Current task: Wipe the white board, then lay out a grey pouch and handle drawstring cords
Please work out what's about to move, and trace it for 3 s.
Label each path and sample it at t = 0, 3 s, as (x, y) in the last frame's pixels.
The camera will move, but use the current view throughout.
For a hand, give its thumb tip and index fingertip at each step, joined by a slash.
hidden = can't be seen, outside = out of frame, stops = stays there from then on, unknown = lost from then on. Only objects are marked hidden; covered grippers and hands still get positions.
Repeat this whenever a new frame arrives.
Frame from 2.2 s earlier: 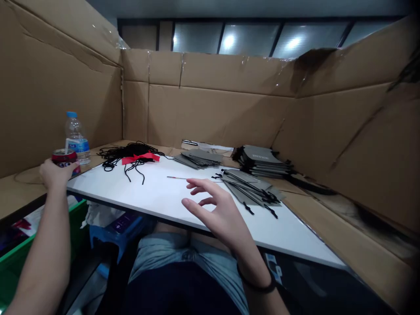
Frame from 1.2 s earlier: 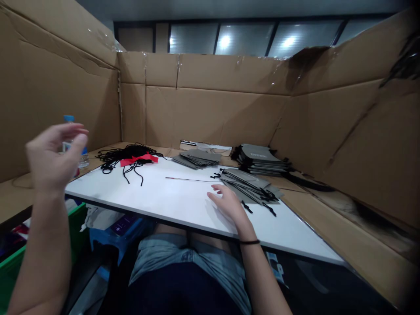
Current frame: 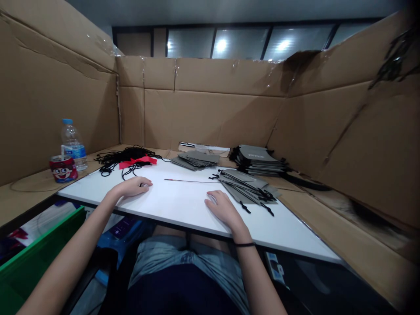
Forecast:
left hand: (148, 188)/(153, 186) (164, 179)/(166, 184)

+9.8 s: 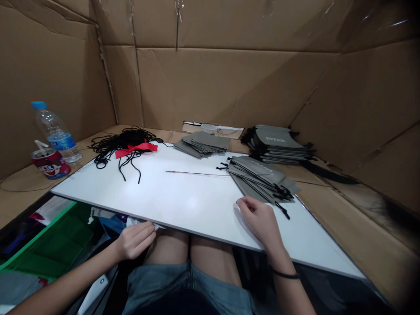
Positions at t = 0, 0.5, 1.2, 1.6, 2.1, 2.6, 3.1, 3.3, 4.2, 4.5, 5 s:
white tissue: (146, 225) (155, 234) (173, 220) (161, 219) (128, 207) (115, 197) (163, 223) (145, 208) (133, 200) (129, 198) (110, 140)
left hand: (148, 237)/(155, 236) (153, 255)/(164, 251) (161, 227)/(173, 219) (152, 221)/(159, 210) (129, 198)/(131, 193) (110, 188)/(114, 191) (166, 210)/(164, 212) (140, 199)/(146, 198) (145, 198)/(149, 197) (134, 186)/(128, 193) (111, 134)/(109, 132)

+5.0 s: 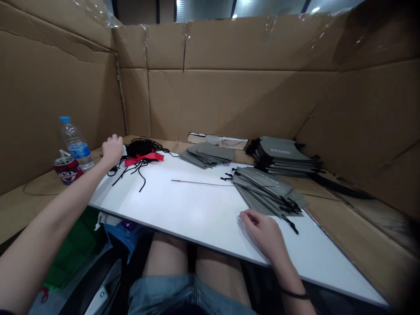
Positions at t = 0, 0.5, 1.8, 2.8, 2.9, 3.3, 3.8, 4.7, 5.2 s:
white tissue: (123, 151) (97, 152) stops
grey INTEX pouch: hidden (213, 149) (213, 149) (213, 148) (213, 146) (216, 124) (188, 194) (182, 198) (182, 198)
black drawstring cord: hidden hidden (135, 129) (111, 170) (110, 170) (111, 170) (111, 170) (157, 171) (144, 174)
long threading needle: (203, 183) (203, 183) (203, 183) (203, 183) (203, 183) (203, 183) (203, 183) (207, 179) (226, 161)
left hand: (123, 144)/(121, 143) (139, 157)/(144, 152) (136, 126)/(138, 118) (110, 157)/(110, 155) (110, 158)/(110, 157) (111, 159)/(110, 161) (119, 157)/(112, 159) (156, 173)/(152, 176) (157, 155)/(156, 159)
right hand: (242, 213)/(241, 222) (242, 214)/(243, 224) (230, 167)/(230, 161) (230, 159)/(230, 156) (231, 155)/(230, 151) (245, 135)/(244, 129) (222, 196)/(218, 194) (219, 181)/(216, 183) (228, 163)/(226, 165)

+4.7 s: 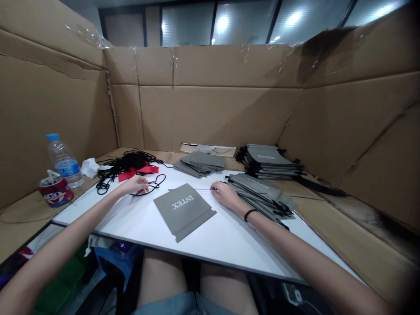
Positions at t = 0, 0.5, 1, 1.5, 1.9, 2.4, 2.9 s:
black drawstring cord: (152, 185) (140, 188) (148, 157) (165, 166) (175, 206) (158, 193) (151, 188)
long threading needle: (202, 189) (219, 171) (249, 193) (305, 232) (304, 244) (295, 240) (294, 238)
left hand: (152, 186)/(148, 189) (153, 168)/(151, 172) (162, 121)/(161, 125) (177, 115)/(179, 121) (181, 176)/(183, 164) (147, 168)/(147, 165) (173, 156)/(174, 153)
right hand: (214, 189)/(212, 192) (221, 172)/(220, 174) (257, 175)/(256, 179) (254, 189)/(252, 191) (252, 205)/(248, 204) (247, 207)/(244, 207) (248, 206)/(245, 205)

